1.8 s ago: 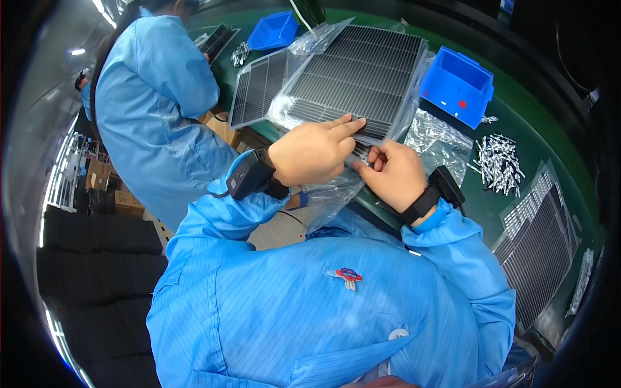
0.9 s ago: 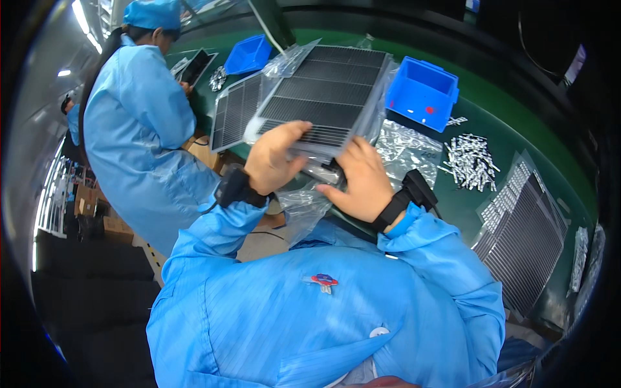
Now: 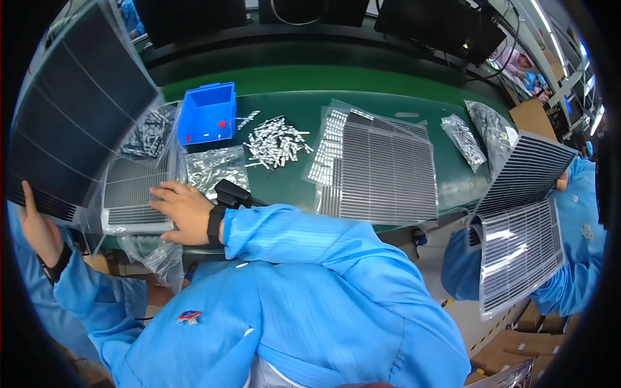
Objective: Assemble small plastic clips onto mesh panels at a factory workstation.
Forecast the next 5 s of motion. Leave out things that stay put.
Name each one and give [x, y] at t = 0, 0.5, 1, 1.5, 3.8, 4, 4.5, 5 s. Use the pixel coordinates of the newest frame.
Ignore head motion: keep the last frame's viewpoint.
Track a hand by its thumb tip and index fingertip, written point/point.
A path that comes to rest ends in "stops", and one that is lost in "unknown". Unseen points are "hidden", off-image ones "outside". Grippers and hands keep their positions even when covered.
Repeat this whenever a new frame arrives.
thin bunch of dark mesh panels: [78, 112] [60, 117] [176, 144] [207, 130] hidden hidden hidden hidden
plastic-wrapped stack of mesh panels: [138, 184] [138, 184] [138, 184] [138, 184] [161, 181] [164, 175] [125, 181] [154, 186]
bunch of gray mesh panels: hidden hidden [524, 257] [524, 257] [423, 228] [408, 200] [176, 79] [185, 119]
right hand: [170, 239]/[155, 203] [177, 233]/[166, 204] [220, 165]/[178, 111] [193, 150]/[181, 124] [490, 282]/[490, 235] [454, 236]/[441, 189] [258, 70]/[237, 32] [214, 144]/[220, 156]

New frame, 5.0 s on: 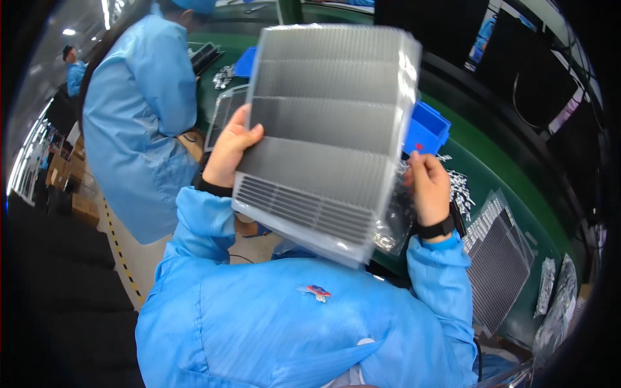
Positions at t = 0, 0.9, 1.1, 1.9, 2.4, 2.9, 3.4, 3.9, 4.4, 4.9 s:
plastic-wrapped stack of mesh panels: [325, 141] [349, 155] [343, 155] [351, 140] [352, 138] [349, 136] [360, 152] [378, 160] [371, 165] [370, 161]
bunch of gray mesh panels: [421, 121] [382, 148] [377, 143] [376, 112] [372, 107] [372, 107] hidden hidden hidden hidden
left hand: [260, 126]/[263, 103] [295, 131]/[294, 119] [298, 135]/[291, 111] [353, 221]/[364, 208] [351, 206]/[354, 197] [353, 211]/[361, 200] [344, 213]/[351, 204] [348, 214]/[354, 204] [347, 206]/[348, 198] [354, 223]/[355, 211]
right hand: [414, 153]/[406, 164] [393, 173]/[402, 152] [391, 174]/[421, 147] [397, 196]/[411, 172] [381, 228]/[383, 226] [384, 225]/[390, 204] [375, 226]/[379, 210] [377, 224]/[375, 216] [377, 224]/[381, 198] [385, 224]/[386, 204]

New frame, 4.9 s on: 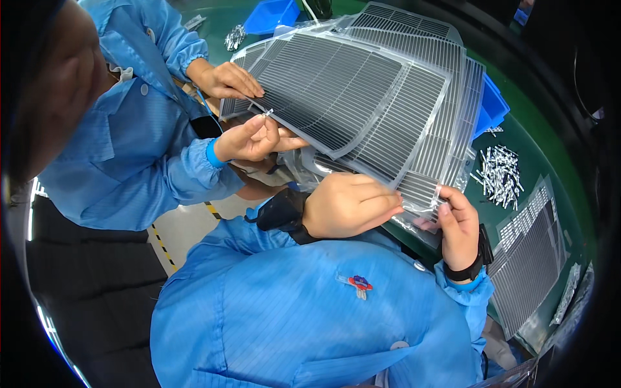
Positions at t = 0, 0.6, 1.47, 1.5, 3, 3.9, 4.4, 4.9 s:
plastic-wrapped stack of mesh panels: [417, 136] [413, 143] [414, 138] [414, 137] [416, 112] stops
bunch of white-framed mesh panels: [359, 112] [359, 112] [359, 112] [359, 112] [360, 107] [359, 94] [362, 94] [364, 99]
left hand: [396, 212]/[398, 199] [374, 203]/[381, 194] [373, 203]/[379, 195] [373, 203]/[379, 195] [306, 93]/[310, 83] [315, 123]/[322, 115] [330, 55]/[322, 47] [330, 133]/[339, 117]
right hand: [430, 211]/[432, 186] [434, 209]/[436, 188] [434, 211]/[437, 191] [434, 211]/[437, 191] [417, 180]/[422, 162] [353, 133]/[342, 141] [347, 146]/[340, 152] [352, 144]/[343, 151]

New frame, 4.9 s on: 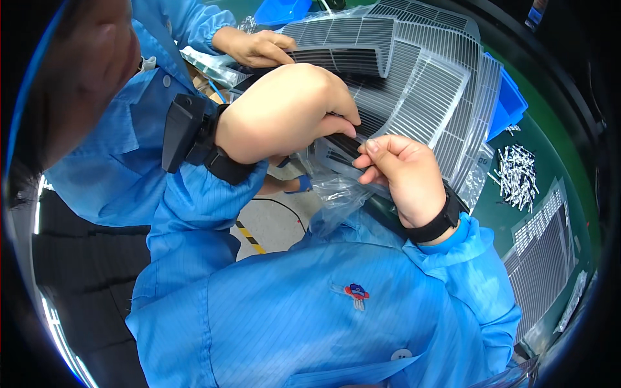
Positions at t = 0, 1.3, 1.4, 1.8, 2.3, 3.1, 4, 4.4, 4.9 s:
bunch of white-framed mesh panels: [378, 97] [379, 93] [379, 91] [382, 97] [380, 108] [372, 86] [381, 97] stops
left hand: [345, 131]/[354, 114] [351, 83]/[357, 70] [351, 80]/[356, 69] [354, 64]/[356, 47] [327, 12]/[317, 4] [378, 146]/[399, 124] [407, 159]/[424, 136] [398, 179]/[418, 154] [391, 134]/[411, 128]
right hand: [367, 143]/[357, 150] [379, 143]/[369, 143] [378, 145]/[368, 143] [387, 134]/[376, 137] [440, 155]/[431, 142] [448, 151]/[434, 137] [445, 178]/[468, 136] [439, 171]/[461, 133] [433, 181]/[458, 136]

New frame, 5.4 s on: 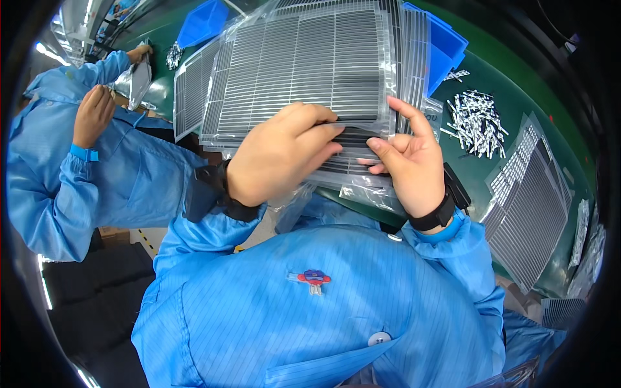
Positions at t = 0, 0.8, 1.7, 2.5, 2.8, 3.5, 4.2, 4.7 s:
bunch of white-framed mesh panels: [301, 80] [301, 78] [295, 68] [291, 69] [288, 76] [290, 70] stops
left hand: [329, 151]/[338, 130] [294, 106]/[311, 96] [316, 137]/[323, 127] [289, 122]/[279, 112] [240, 96]/[239, 94] [324, 143]/[321, 127] [309, 133]/[316, 115] [307, 133]/[320, 126]
right hand: [370, 142]/[385, 100] [377, 149]/[391, 99] [392, 133]/[387, 108] [383, 142]/[372, 132] [375, 147]/[370, 144] [367, 135]/[371, 151] [369, 147]/[363, 114] [372, 129]/[363, 102]

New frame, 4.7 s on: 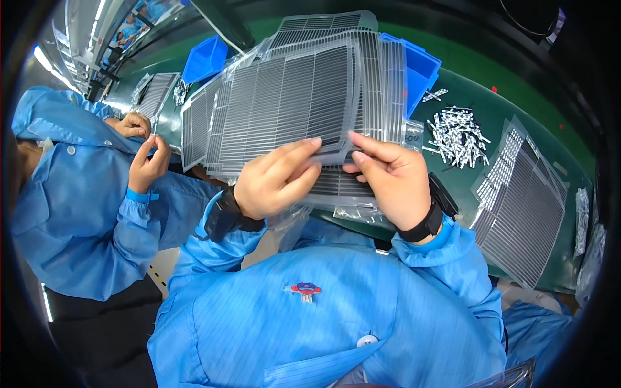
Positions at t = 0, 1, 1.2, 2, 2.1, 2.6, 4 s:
bunch of white-framed mesh panels: [283, 112] [293, 116] [294, 116] [294, 122] [293, 121] [294, 121] [254, 77]
left hand: [303, 164]/[312, 159] [328, 214]/[326, 169] [324, 210]/[327, 165] [321, 204]/[319, 170] [322, 204]/[317, 174] [317, 195]/[324, 171] [296, 161]/[291, 145]
right hand: [356, 156]/[348, 134] [381, 151]/[380, 134] [382, 151]/[378, 138] [373, 137]/[367, 132] [374, 138]/[368, 133] [374, 138]/[369, 130] [395, 72]/[325, 79]

